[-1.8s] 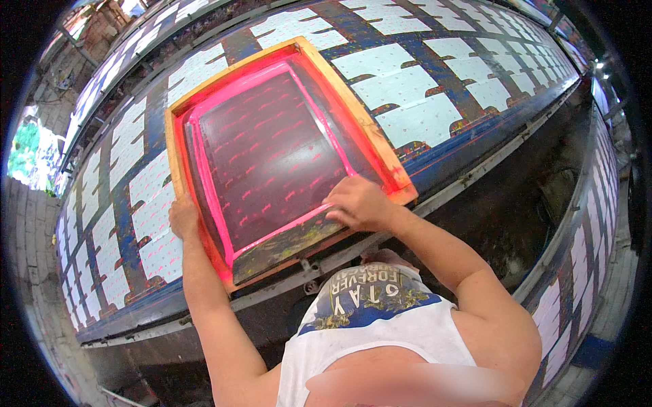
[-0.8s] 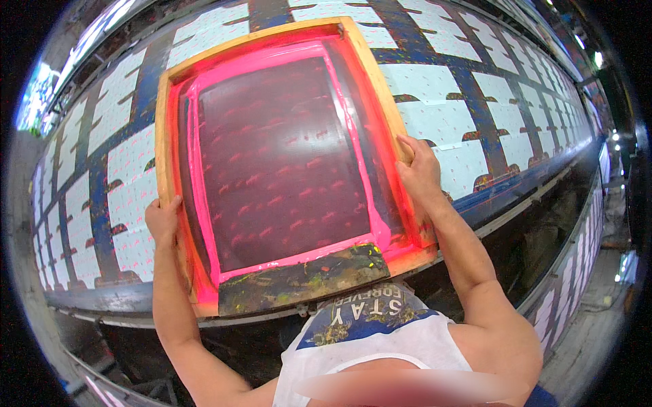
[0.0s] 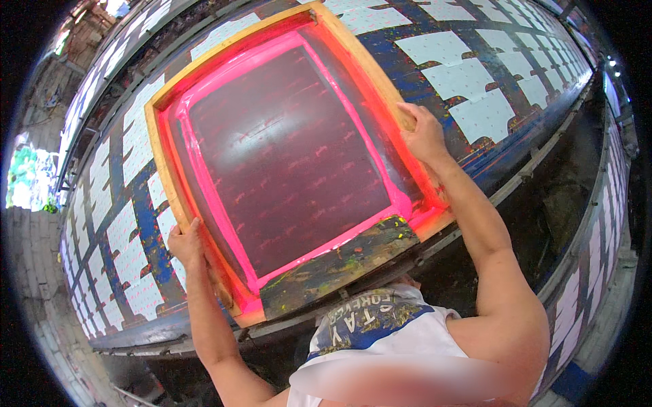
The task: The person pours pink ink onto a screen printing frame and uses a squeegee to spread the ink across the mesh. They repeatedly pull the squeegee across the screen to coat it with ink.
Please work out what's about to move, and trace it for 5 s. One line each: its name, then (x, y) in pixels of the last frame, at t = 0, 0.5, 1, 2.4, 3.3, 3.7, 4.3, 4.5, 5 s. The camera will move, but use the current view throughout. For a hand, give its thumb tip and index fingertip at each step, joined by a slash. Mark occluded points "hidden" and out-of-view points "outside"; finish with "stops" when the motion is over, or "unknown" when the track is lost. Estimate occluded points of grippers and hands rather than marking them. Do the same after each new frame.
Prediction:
wooden screen printing frame with pink ink: (287, 161) (337, 138) (342, 141) (341, 145) (333, 141) (335, 144) (340, 151) (344, 149) (335, 141)
dark paint-stained squeegee: (341, 268) (392, 245) (395, 245) (358, 173) (296, 59) (317, 95) (385, 204) (392, 223) (387, 241)
left hand: (195, 220)/(190, 222) (237, 200)/(227, 204) (241, 202)/(230, 206) (247, 179)/(239, 188) (238, 196)/(232, 204) (237, 191)/(232, 198) (245, 177)/(231, 186) (247, 178)/(230, 187) (234, 182)/(221, 199)
right hand: (406, 128)/(400, 104) (444, 118)/(443, 93) (442, 152)/(440, 127) (374, 171)/(351, 165) (302, 56)/(291, 56) (324, 92)/(313, 92) (393, 207)/(377, 201) (396, 229)/(386, 220) (420, 235)/(414, 213)

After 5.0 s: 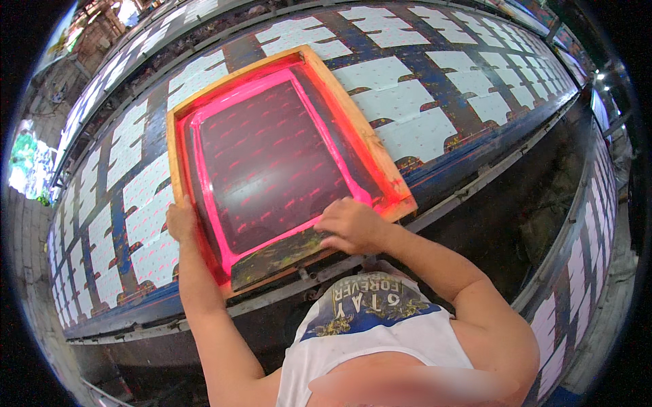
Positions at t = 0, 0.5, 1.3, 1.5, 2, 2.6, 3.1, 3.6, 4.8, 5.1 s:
wooden screen printing frame with pink ink: (275, 166) (277, 162) (292, 151) (320, 135) (381, 110) (396, 109) (390, 113) (393, 109) (386, 111) (387, 114)
dark paint-stained squeegee: (292, 251) (305, 255) (327, 246) (361, 224) (429, 193) (440, 186) (443, 169) (447, 170) (357, 50) (362, 60)
left hand: (186, 195)/(176, 209) (184, 200)/(175, 215) (194, 199)/(189, 204) (217, 180)/(211, 186) (287, 151)/(277, 157) (302, 149)/(291, 160) (318, 139)/(300, 150) (323, 134)/(309, 136) (318, 141)/(302, 147) (316, 139)/(300, 146)
right hand: (327, 249)/(322, 227) (368, 160)/(372, 136) (387, 123)/(382, 105) (413, 112)/(408, 98) (455, 110)/(453, 95) (468, 123)/(465, 106) (458, 174)/(445, 167) (456, 169)/(441, 167) (356, 49)/(347, 49) (364, 61)/(354, 59)

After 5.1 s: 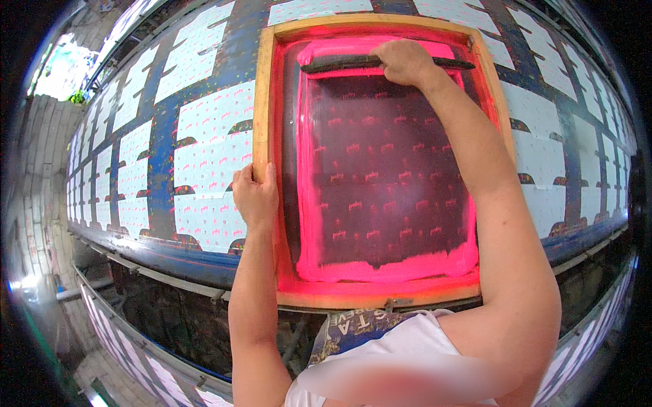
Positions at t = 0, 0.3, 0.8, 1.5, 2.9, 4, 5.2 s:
wooden screen printing frame with pink ink: (385, 155) (384, 162) (389, 170) (360, 142) (408, 174) (519, 168) (525, 176)
dark paint-stained squeegee: (388, 62) (397, 122) (397, 249) (396, 299) (387, 293) (509, 270) (531, 255)
left hand: (269, 165)/(254, 166) (270, 158)/(255, 159) (277, 150)/(260, 151) (259, 148)/(242, 155) (246, 177)/(238, 179) (432, 178)/(412, 176) (457, 172)/(441, 165)
right hand: (388, 65)/(376, 57) (398, 126)/(387, 118) (394, 254)/(384, 242) (433, 282)/(439, 266) (511, 197)/(516, 178) (562, 199)/(568, 185) (539, 260)/(531, 249)

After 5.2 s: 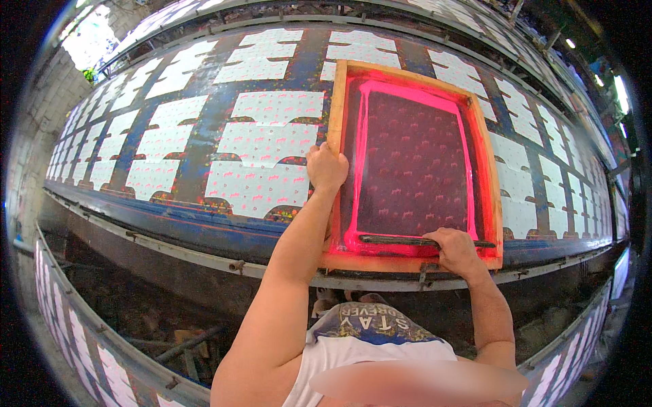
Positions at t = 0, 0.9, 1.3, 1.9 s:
dark paint-stained squeegee: (428, 242) (420, 139) (418, 99) (424, 134)
left hand: (339, 155)/(326, 149) (330, 154)/(316, 152) (326, 154)/(313, 155) (327, 150)/(313, 152)
right hand: (438, 249)/(427, 236) (424, 143)/(415, 134) (420, 101)/(413, 96) (427, 137)/(420, 131)

